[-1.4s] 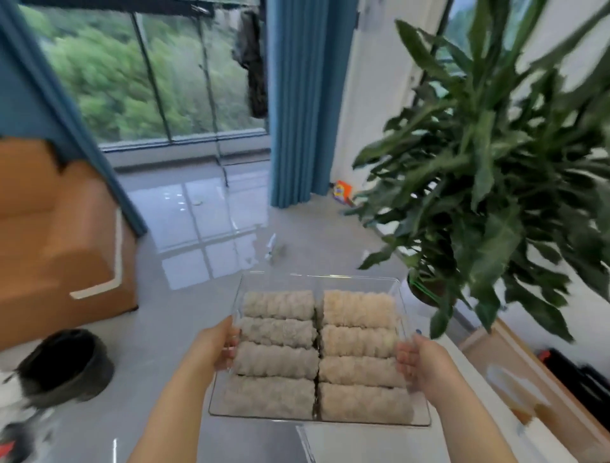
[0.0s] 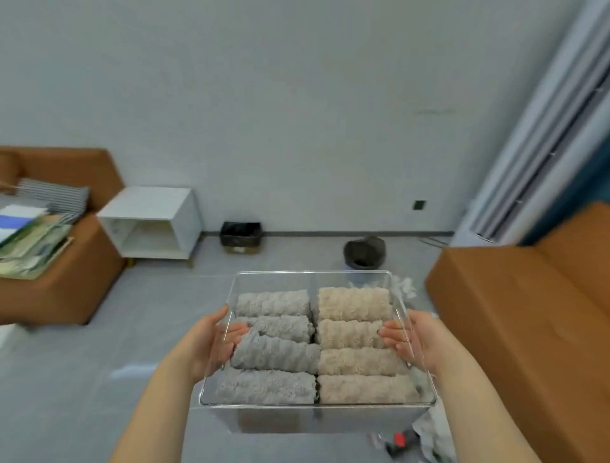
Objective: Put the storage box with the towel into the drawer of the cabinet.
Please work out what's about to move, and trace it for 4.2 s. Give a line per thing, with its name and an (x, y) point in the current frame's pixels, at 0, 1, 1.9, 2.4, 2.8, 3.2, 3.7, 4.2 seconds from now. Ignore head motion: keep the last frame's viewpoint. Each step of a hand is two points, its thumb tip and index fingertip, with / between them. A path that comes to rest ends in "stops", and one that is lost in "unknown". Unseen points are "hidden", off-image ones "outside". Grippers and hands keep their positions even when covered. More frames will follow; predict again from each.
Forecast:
clear storage box with rolled towels: (316, 348) (144, 208) (104, 202) (117, 233) (135, 242) (146, 243) (145, 239) (149, 238)
left hand: (230, 308)/(248, 331) (72, 203)/(94, 219) (64, 194)/(70, 202) (87, 227)/(90, 233) (106, 240)/(110, 239) (121, 243)/(123, 240) (122, 237)/(121, 244) (119, 238)/(127, 245)
right hand: (401, 313)/(386, 331) (188, 176)/(187, 188) (148, 191)/(139, 194) (148, 228)/(145, 230) (160, 244)/(161, 243) (167, 245)/(172, 237) (152, 249)/(168, 245) (162, 251)/(169, 250)

